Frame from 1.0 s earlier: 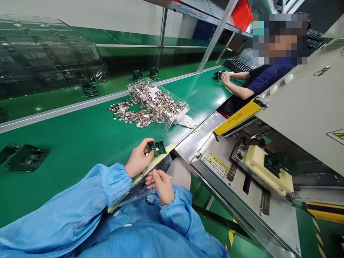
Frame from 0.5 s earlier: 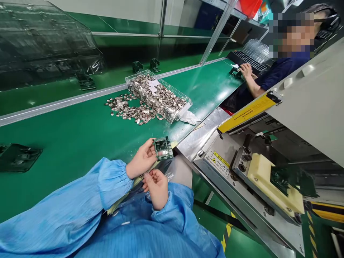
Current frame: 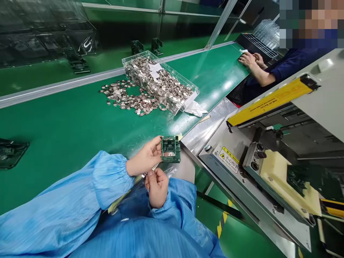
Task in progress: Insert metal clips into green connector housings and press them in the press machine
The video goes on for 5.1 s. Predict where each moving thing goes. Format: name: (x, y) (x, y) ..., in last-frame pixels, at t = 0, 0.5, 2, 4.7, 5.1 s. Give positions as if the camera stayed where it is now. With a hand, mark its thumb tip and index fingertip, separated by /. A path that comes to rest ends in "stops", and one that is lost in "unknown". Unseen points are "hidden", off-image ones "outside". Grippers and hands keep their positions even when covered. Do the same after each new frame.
green connector housing: (298, 179) (298, 179) (298, 179) (114, 46) (122, 49)
green connector housing: (78, 63) (78, 63) (78, 63) (78, 63) (83, 93)
strip of metal clips: (151, 171) (151, 172) hidden (154, 149) (154, 149)
left hand: (175, 159)/(173, 147) (172, 155)/(171, 143) (164, 153)/(162, 140) (126, 49)/(110, 40) (102, 45)/(86, 37)
right hand: (150, 170)/(148, 181) (149, 173)/(141, 184) (167, 147)/(171, 150) (170, 116)/(166, 114) (148, 100)/(150, 102)

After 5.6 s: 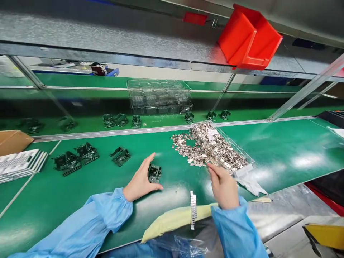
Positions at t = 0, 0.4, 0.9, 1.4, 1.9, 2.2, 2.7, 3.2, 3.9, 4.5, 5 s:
green connector housing: (154, 173) (150, 181) (178, 210) (178, 216) (178, 220) (174, 203) (207, 209) (207, 213) (181, 198) (187, 217) (202, 241)
strip of metal clips: (193, 209) (193, 209) (193, 209) (193, 209) (193, 209) (193, 209) (186, 228) (184, 232) (191, 197) stops
left hand: (163, 185)/(154, 152) (151, 195)/(153, 163) (179, 226)/(180, 199) (175, 217)/(181, 203) (175, 221)/(180, 209) (178, 208)/(177, 195) (213, 224)/(208, 208) (206, 220)/(208, 205) (186, 204)/(181, 189) (184, 222)/(186, 205) (197, 241)/(204, 226)
right hand: (208, 167)/(203, 164) (193, 211)/(191, 209) (182, 217)/(180, 220) (183, 217)/(182, 223) (177, 221)/(184, 226) (206, 227)/(200, 230) (193, 228)/(183, 233) (191, 230)/(180, 239) (210, 239)/(205, 230) (189, 221)/(186, 220) (203, 248)/(218, 234)

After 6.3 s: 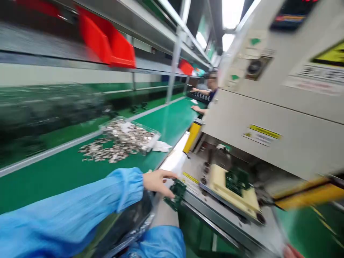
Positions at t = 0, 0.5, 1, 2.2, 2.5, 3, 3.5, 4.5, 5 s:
green connector housing: (176, 193) (119, 151) (79, 121) (90, 121) stops
green connector housing: (5, 151) (5, 151) (5, 151) (5, 151) (68, 182) (73, 189) (74, 195) (117, 170) (123, 178)
strip of metal clips: (116, 184) (116, 184) (116, 184) (116, 184) (116, 184) (116, 184) (116, 184) (119, 191) (129, 200)

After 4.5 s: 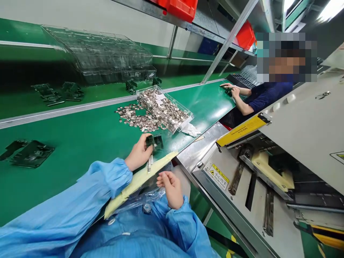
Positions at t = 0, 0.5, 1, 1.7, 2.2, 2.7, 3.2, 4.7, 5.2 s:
green connector housing: hidden hidden (277, 195) (277, 195) (277, 195) (277, 195) (277, 195) (202, 187) (195, 145)
green connector housing: (154, 143) (159, 154) (159, 160) (153, 159) (149, 157) (152, 165) (160, 170) (297, 208) hidden
strip of metal clips: (150, 161) (158, 172) (160, 171) (157, 170) hidden hidden hidden hidden (153, 169)
left hand: (153, 147)/(153, 138) (162, 161)/(159, 153) (160, 164)/(158, 154) (155, 162)/(151, 153) (153, 161)/(147, 153) (147, 169)/(145, 158) (157, 176)/(156, 160) (203, 195)/(211, 180) (190, 144)/(195, 130)
right hand: (164, 172)/(160, 175) (150, 175)/(150, 182) (152, 176)/(151, 186) (155, 178)/(151, 185) (162, 177)/(159, 182) (150, 167)/(148, 170) (163, 176)/(171, 159) unknown

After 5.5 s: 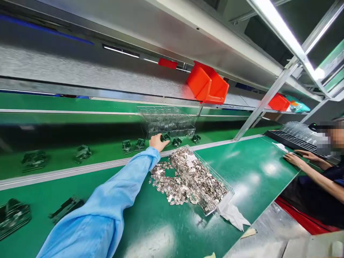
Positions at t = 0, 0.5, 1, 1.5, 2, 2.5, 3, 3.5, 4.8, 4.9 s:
green connector housing: (165, 138) (167, 147) stops
green connector housing: (140, 144) (144, 145) (140, 199) (122, 217) outside outside outside outside outside outside
left hand: (168, 142)/(165, 137) (148, 147)/(146, 141) (145, 198)/(146, 185) (124, 230)/(127, 195) outside/(143, 249) outside outside outside outside outside

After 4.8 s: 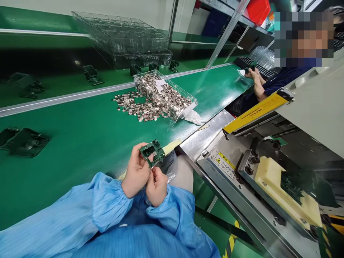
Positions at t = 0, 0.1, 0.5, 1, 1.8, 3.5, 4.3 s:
green connector housing: (292, 188) (292, 188) (292, 188) (292, 188) (292, 188) (223, 180) (126, 60)
green connector housing: (153, 153) (155, 152) (135, 137) (141, 159) (149, 166) (318, 198) hidden
strip of metal clips: (157, 163) (158, 162) (148, 150) (148, 150) (148, 150) (148, 150) hidden
left hand: (154, 154)/(149, 146) (155, 152)/(150, 143) (142, 140)/(133, 133) (142, 160)/(139, 150) (146, 170)/(146, 157) (220, 192)/(221, 169) (136, 63)/(125, 57)
right hand: (149, 171)/(145, 177) (149, 172)/(145, 179) (161, 172)/(158, 174) (159, 165)/(157, 163) (153, 163)/(160, 157) unknown

